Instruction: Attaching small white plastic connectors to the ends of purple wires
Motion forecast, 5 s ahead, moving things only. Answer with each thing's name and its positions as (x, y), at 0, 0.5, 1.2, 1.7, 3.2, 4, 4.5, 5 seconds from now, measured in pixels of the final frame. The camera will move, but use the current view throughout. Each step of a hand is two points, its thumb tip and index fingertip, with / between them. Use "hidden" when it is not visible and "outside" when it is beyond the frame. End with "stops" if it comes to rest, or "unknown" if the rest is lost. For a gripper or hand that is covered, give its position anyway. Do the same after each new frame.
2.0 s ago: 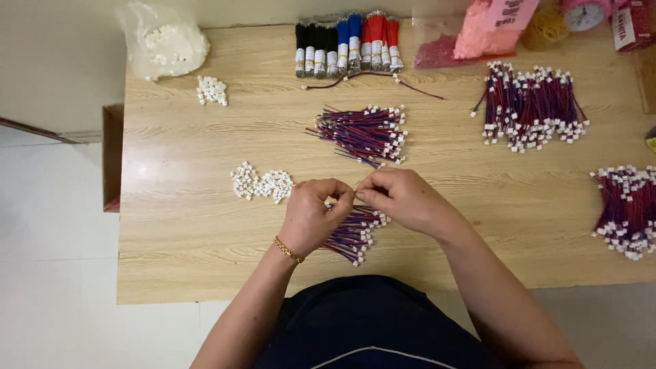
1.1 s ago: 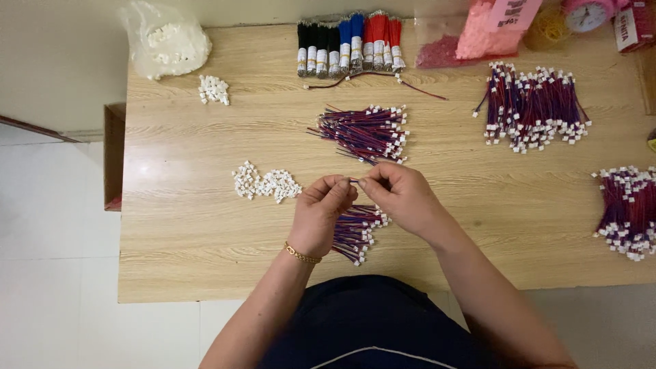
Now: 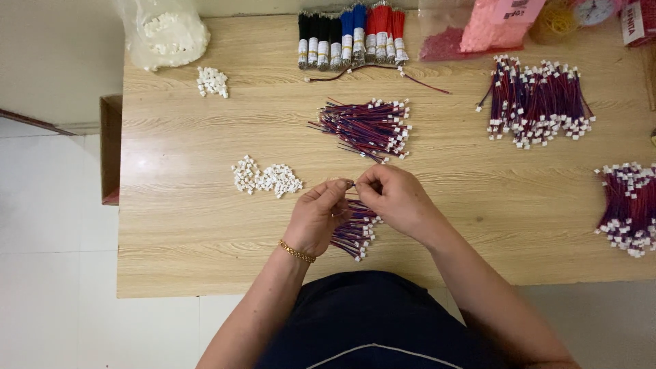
purple and red wire pair: (355, 186) (365, 199) (360, 192) (361, 190) (358, 193) (359, 190) (368, 187) (358, 186)
left hand: (345, 182)/(349, 185) (294, 190)/(293, 187) (303, 179)/(304, 178) (341, 186)/(339, 180) (343, 190)/(348, 182) (351, 193)/(353, 187) (343, 184)/(346, 177) (343, 185)/(347, 178)
right hand: (358, 190)/(361, 189) (364, 203)/(368, 204) (361, 197)/(364, 199) (364, 194)/(366, 195) (360, 192)/(365, 195) (359, 195)/(364, 195) (361, 191)/(359, 188) (364, 187)/(369, 190)

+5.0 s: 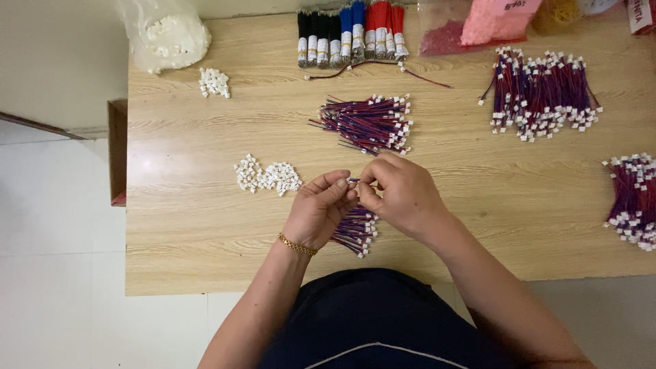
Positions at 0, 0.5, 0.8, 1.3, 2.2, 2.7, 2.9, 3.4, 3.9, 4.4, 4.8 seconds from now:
purple and red wire pair: (358, 181) (359, 189) (352, 201) (354, 199) hidden hidden hidden hidden hidden hidden hidden
purple and red wire pair: (361, 149) (361, 149) (361, 149) (361, 150) (343, 180) (344, 174) (322, 190) (332, 183) (334, 181) (328, 221) (340, 205)
left hand: (343, 181)/(347, 174) (349, 189)/(351, 182) (342, 206)/(343, 201) (317, 216)/(316, 207) (347, 182)/(351, 177) (312, 183)/(316, 186) (317, 189)/(321, 191) (317, 182)/(327, 184) (325, 183)/(328, 183) (324, 221)/(326, 222) (303, 189)/(301, 184)
right hand: (362, 182)/(368, 185) (361, 192)/(368, 196) (362, 209)/(365, 203) (383, 160)/(386, 151) (356, 186)/(354, 179) (371, 188)/(370, 156) (334, 182)/(331, 172) (341, 189)/(344, 190) (345, 183)/(344, 179) (338, 224)/(339, 223) (346, 209)/(347, 210)

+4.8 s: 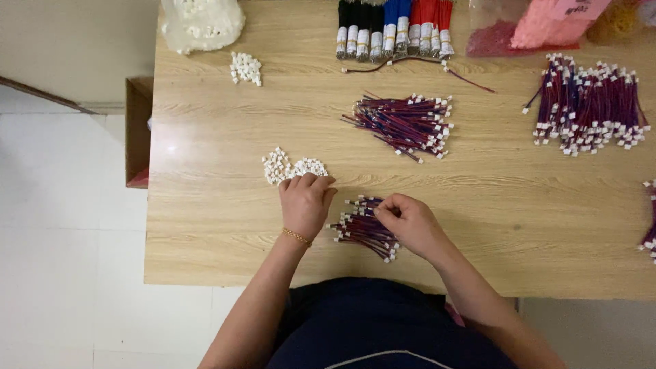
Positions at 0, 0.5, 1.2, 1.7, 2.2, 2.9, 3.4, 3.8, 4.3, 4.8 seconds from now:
purple and red wire pair: (375, 210) (380, 203) (387, 189) (385, 195) (383, 194) (382, 188) (390, 182) stops
left hand: (332, 189)/(331, 184) (330, 183)/(325, 182) (361, 176)/(369, 170) (365, 182)/(375, 178) (364, 183)/(375, 177) (371, 180)/(377, 175) (364, 170)/(372, 166) (366, 173)/(373, 169) stops
right hand: (378, 214)/(379, 215) (384, 208)/(385, 210) (389, 200)/(391, 200) (392, 201)/(394, 205) (385, 199)/(386, 202) (384, 195)/(389, 199) (379, 188)/(376, 181) (383, 186)/(390, 190) (388, 183)/(394, 190) (387, 180)/(393, 189)

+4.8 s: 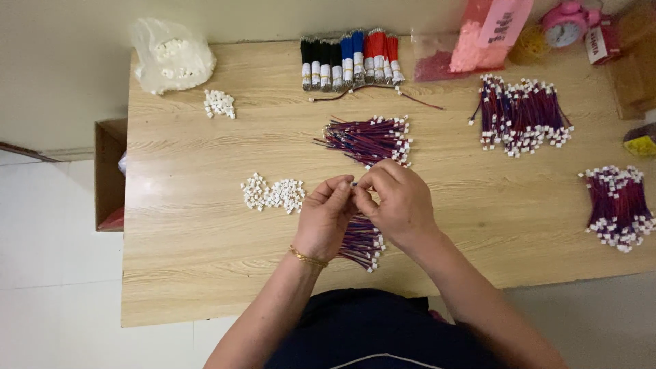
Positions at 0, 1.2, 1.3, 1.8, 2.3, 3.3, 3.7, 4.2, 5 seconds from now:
purple and red wire pair: hidden (367, 177) (379, 192) (375, 204) (360, 206) (356, 201) (351, 209) (355, 204) (363, 195)
left hand: (343, 184)/(349, 179) (357, 201)/(359, 183) (376, 198)/(373, 179) (359, 207)/(363, 205) (351, 209)/(353, 210) (349, 204)/(348, 203) (344, 211)/(344, 211) (310, 192)/(307, 187) (324, 181)/(327, 174)
right hand: (359, 183)/(365, 190) (387, 193)/(391, 183) (390, 200)/(391, 189) (390, 202)/(391, 191) (366, 204)/(367, 201) (363, 203)/(365, 205) (359, 210)/(357, 202) (357, 208)/(357, 209) (367, 198)/(365, 198)

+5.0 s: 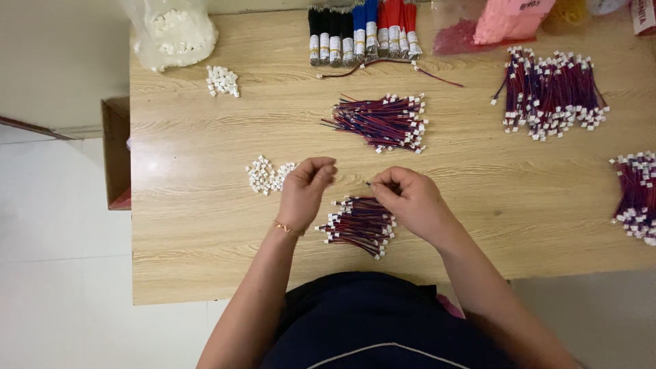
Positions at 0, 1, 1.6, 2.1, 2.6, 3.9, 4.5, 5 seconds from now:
small white plastic connector: (333, 167) (360, 189) (359, 186) (361, 190) (357, 180) (362, 188) hidden hidden
purple and red wire pair: hidden hidden hidden hidden hidden hidden (400, 147) (393, 160)
left hand: (330, 168)/(334, 161) (351, 185)/(358, 182) (349, 182)/(356, 179) (352, 187)/(358, 182) (348, 175)/(355, 172) (354, 183)/(359, 181) (339, 203)/(339, 199) (350, 192)/(354, 182)
right hand: (375, 189)/(373, 188) (371, 198)/(376, 200) (372, 196)/(375, 198) (368, 197)/(372, 200) (362, 196)/(361, 185) (369, 187)/(373, 195) (415, 164)/(420, 158) (410, 171)/(416, 168)

